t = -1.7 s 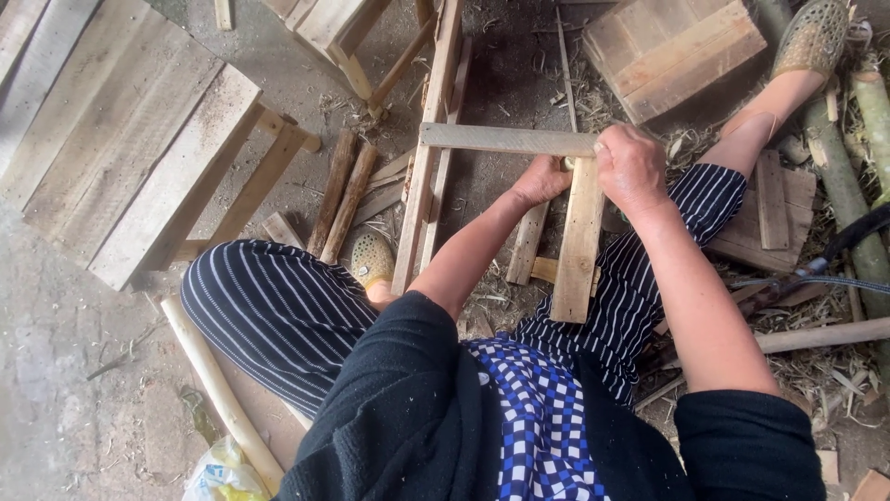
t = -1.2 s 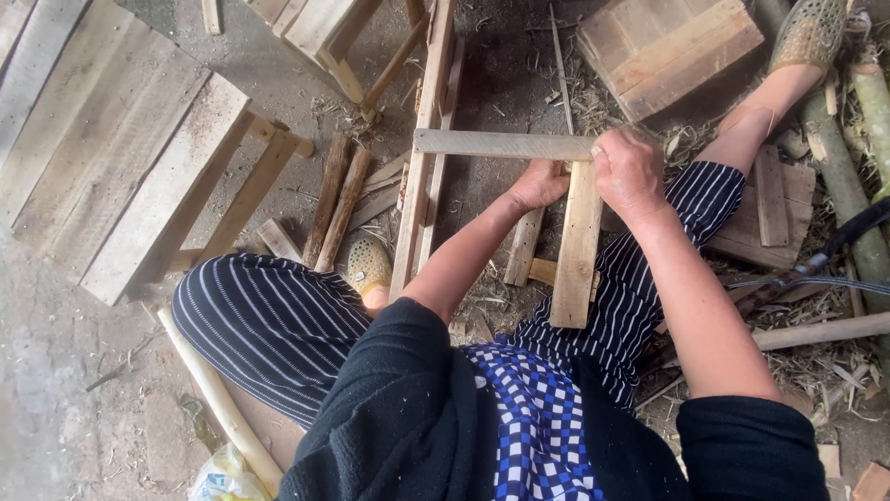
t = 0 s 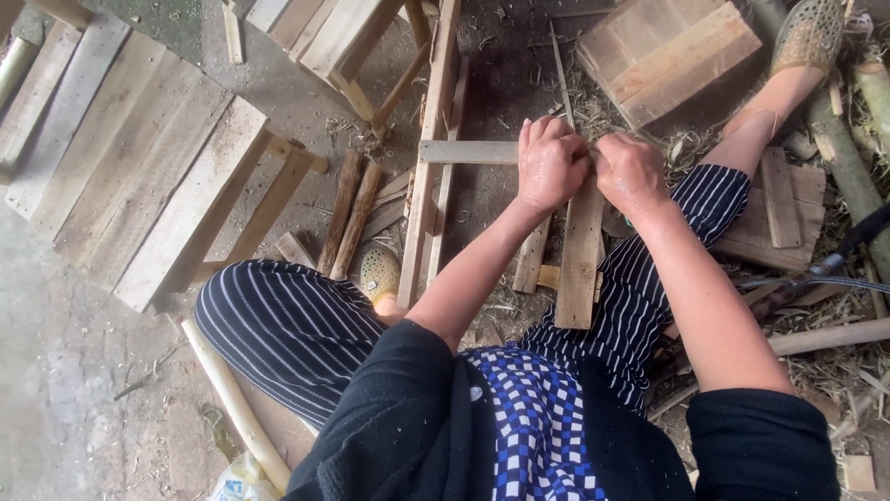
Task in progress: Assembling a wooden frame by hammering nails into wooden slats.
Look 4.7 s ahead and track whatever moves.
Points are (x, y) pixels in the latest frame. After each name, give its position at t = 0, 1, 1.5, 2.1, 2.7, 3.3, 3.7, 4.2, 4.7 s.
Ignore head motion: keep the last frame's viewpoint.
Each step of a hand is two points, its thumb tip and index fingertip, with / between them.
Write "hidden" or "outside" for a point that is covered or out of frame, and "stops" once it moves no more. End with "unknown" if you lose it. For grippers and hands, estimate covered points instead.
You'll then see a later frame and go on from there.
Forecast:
claw hammer: hidden hidden hidden hidden hidden (699, 366) (754, 307) (700, 235) (662, 212)
right hand: (601, 148)/(599, 157) (598, 162)/(588, 155) (618, 148)/(607, 139) (773, 212)/(783, 200) (677, 326)/(690, 331) (715, 325)/(707, 322) (755, 266)/(758, 265) (684, 210)/(675, 202) (644, 195)/(645, 182)

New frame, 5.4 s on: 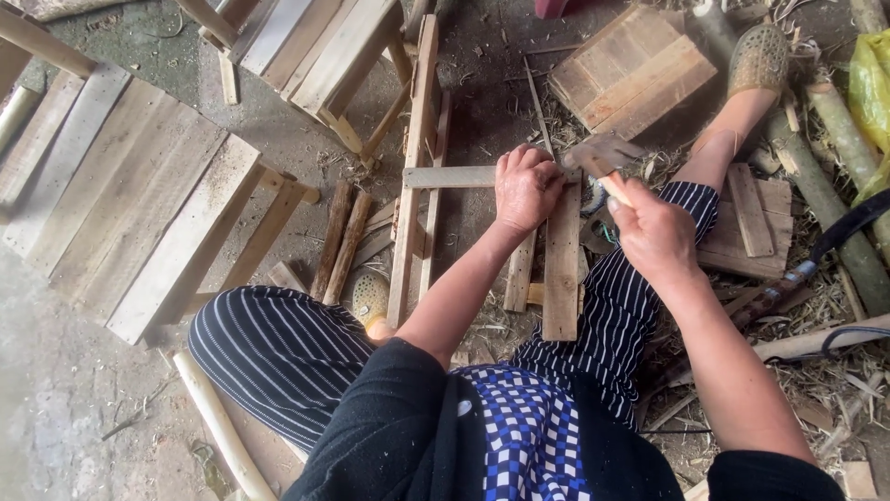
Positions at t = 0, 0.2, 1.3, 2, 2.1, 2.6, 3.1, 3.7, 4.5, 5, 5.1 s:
claw hammer: (636, 216) (640, 209) (629, 219) (639, 219) (639, 217) (631, 221) (633, 234) (638, 238) (643, 205) (657, 197) (650, 199)
left hand: (563, 182)/(556, 178) (562, 182)/(556, 179) (561, 181)/(555, 178) (561, 180)/(557, 165) (560, 180)/(556, 168) (560, 185)/(557, 166) (556, 186)/(553, 162) (543, 181)/(547, 162) (557, 187)/(551, 166) stops
right hand: (621, 200)/(614, 184) (625, 198)/(619, 180) (616, 205)/(606, 185) (623, 209)/(625, 186) (622, 207)/(623, 187) (613, 205)/(610, 183) (601, 210)/(601, 186) (593, 211)/(590, 187) (622, 189)/(617, 167) (638, 183)/(637, 162) (632, 184)/(627, 158)

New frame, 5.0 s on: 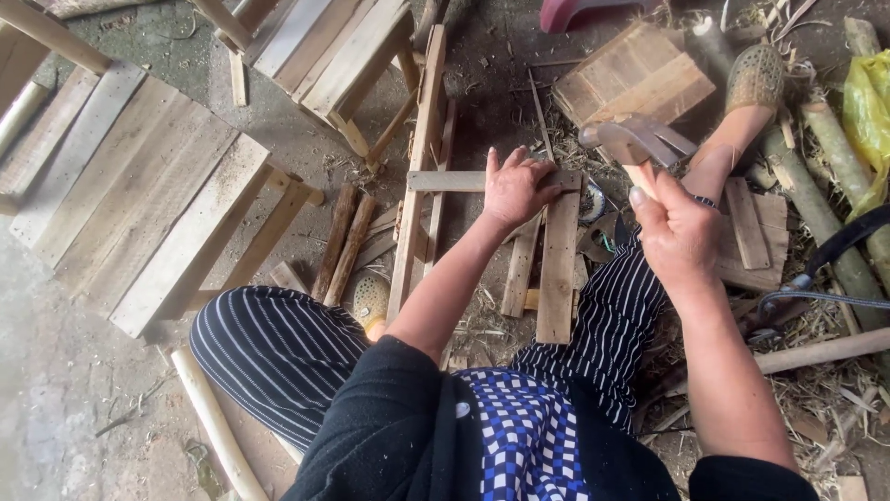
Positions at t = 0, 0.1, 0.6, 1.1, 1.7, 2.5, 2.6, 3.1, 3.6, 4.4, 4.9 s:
claw hammer: (658, 202) (651, 204) (633, 236) (634, 233) (632, 239) (670, 288) (680, 294) (668, 294) (687, 273) (678, 276) (666, 292)
short pale round wooden stick: hidden hidden (518, 229) (518, 229) (518, 229) (518, 229) (518, 229) (518, 229) (525, 113) (516, 199) (506, 215)
wooden slat frame: (487, 181) (487, 180) (487, 180) (488, 181) (488, 181) (495, 184) (496, 186) (504, 179) stops
left hand: (559, 191)/(554, 173) (559, 191)/(554, 172) (557, 192)/(556, 171) (557, 192)/(554, 170) (554, 193)/(554, 171) (557, 200)/(562, 170) (553, 206)/(563, 175) (513, 222)/(514, 218) (512, 159)/(520, 130) (513, 232)/(507, 223) (516, 236)/(501, 220)
right hand: (640, 188)/(639, 168) (634, 188)/(630, 163) (613, 213)/(610, 196) (614, 208)/(607, 187) (610, 211)/(605, 202) (675, 245)/(673, 250) (685, 250)/(688, 256) (665, 250)/(663, 256) (683, 241)/(681, 241) (673, 234)/(675, 241) (659, 250)/(659, 256)

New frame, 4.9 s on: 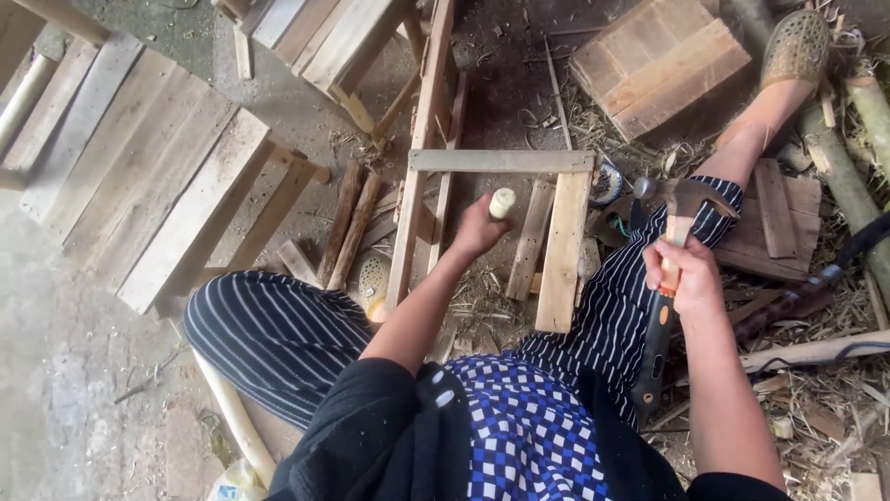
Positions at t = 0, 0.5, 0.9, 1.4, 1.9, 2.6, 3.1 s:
claw hammer: (667, 285) (623, 268) (611, 263) stops
left hand: (517, 225)/(503, 209) (516, 203)/(517, 186) (530, 197)/(531, 184) (543, 203)/(543, 190) (544, 200)/(544, 192) (548, 203)/(543, 188) (538, 192)/(544, 186)
right hand: (661, 242)/(662, 247) (615, 216)/(615, 238) (601, 210)/(598, 232) (595, 212)/(596, 226) stops

